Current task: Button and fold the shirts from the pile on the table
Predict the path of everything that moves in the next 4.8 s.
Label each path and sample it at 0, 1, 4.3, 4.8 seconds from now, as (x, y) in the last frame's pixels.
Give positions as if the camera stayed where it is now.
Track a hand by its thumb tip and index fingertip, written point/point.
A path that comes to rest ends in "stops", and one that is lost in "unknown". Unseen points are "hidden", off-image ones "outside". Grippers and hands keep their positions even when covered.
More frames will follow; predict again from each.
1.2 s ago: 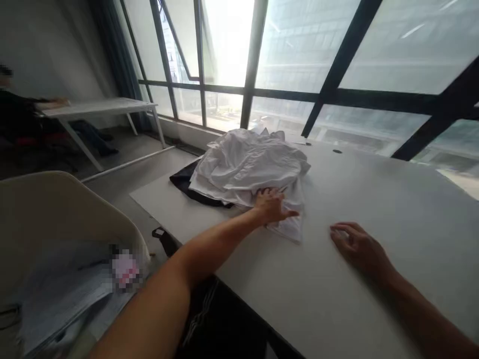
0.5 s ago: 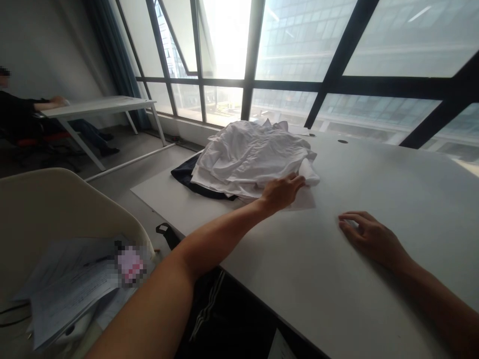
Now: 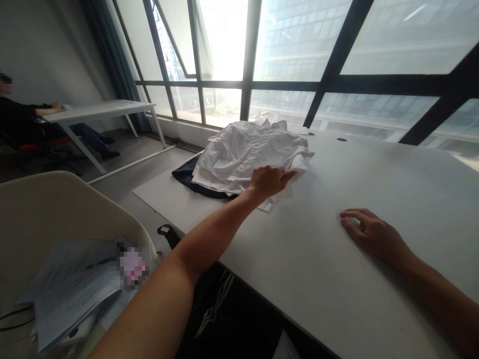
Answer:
white button-up shirt: (258, 158) (259, 160) (370, 210) (357, 233)
left hand: (297, 171)/(282, 176) (266, 172)/(263, 173) (319, 191)/(303, 195) (343, 208)/(340, 200)
right hand: (342, 221)/(340, 217) (341, 216)/(336, 211) outside outside

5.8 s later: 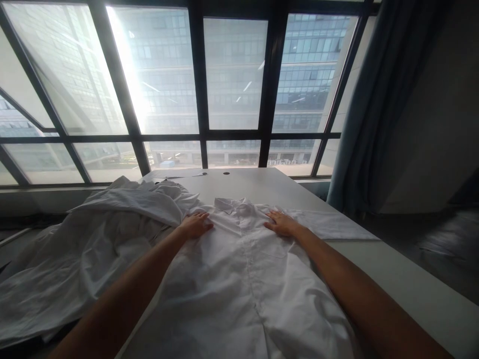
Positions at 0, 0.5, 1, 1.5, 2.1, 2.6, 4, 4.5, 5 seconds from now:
white button-up shirt: (239, 269) (239, 259) (239, 255) (237, 258) (232, 256) (228, 258) (247, 267) (249, 271) (248, 263)
left hand: (213, 225)/(210, 215) (207, 213)/(203, 212) (220, 198)/(218, 198) (228, 205)/(227, 198) (219, 205)/(219, 199) (204, 213)/(202, 207) (245, 234)/(243, 223) (265, 255)/(264, 239) (266, 254)/(264, 235)
right hand: (264, 224)/(265, 214) (256, 203)/(258, 206) (244, 194)/(244, 194) (238, 201)/(238, 195) (225, 205)/(222, 199) (223, 203)/(222, 197) (303, 217)/(305, 214) (311, 213)/(317, 211) (293, 209)/(294, 205)

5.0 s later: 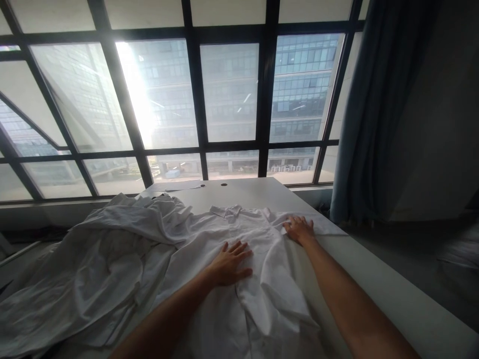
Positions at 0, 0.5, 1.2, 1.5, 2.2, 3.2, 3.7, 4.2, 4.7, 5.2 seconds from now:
white button-up shirt: (238, 279) (226, 287) (227, 294) (227, 296) (238, 303) (230, 303) (227, 316) (232, 302) (231, 297) (231, 302)
left hand: (252, 271)/(253, 250) (203, 278)/(204, 262) (192, 323)/(197, 299) outside/(253, 319) outside outside outside/(121, 340) outside (184, 356)/outside outside
right hand: (285, 222)/(287, 217) (270, 265)/(270, 266) (291, 311)/(286, 314) (293, 292)/(295, 295) outside outside/(334, 327) (335, 332)/(310, 286) outside/(316, 319) (288, 328)/(302, 336) outside/(283, 346)

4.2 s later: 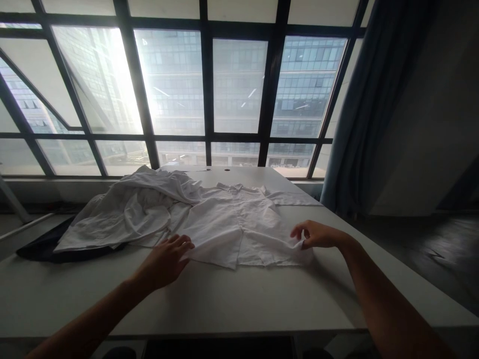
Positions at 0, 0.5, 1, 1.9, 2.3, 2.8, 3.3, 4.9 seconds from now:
white button-up shirt: (238, 224) (237, 224) (238, 225) (238, 220) (237, 227) (238, 226) (236, 227) (234, 237)
left hand: (186, 258)/(194, 249) (208, 249)/(204, 254) (217, 260)/(223, 251) (222, 240)/(224, 243) (223, 270)/(227, 258) (223, 258)/(225, 258) (229, 270)/(227, 255) (152, 177)/(154, 182)
right hand: (298, 252)/(291, 241) (272, 242)/(281, 247) (277, 255)/(268, 249) (272, 219)/(279, 228) (282, 260)/(272, 241) (275, 259)/(269, 245) (267, 224)/(279, 236) (259, 252)/(254, 238)

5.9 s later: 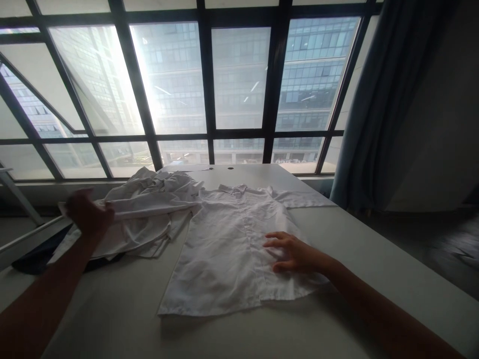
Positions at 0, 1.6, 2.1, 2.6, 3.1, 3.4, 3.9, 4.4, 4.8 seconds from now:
white button-up shirt: hidden (247, 249) (244, 243) (243, 243) (238, 236) (236, 236) (240, 235) stops
right hand: (272, 270)/(262, 248) (296, 211)/(303, 210) unknown

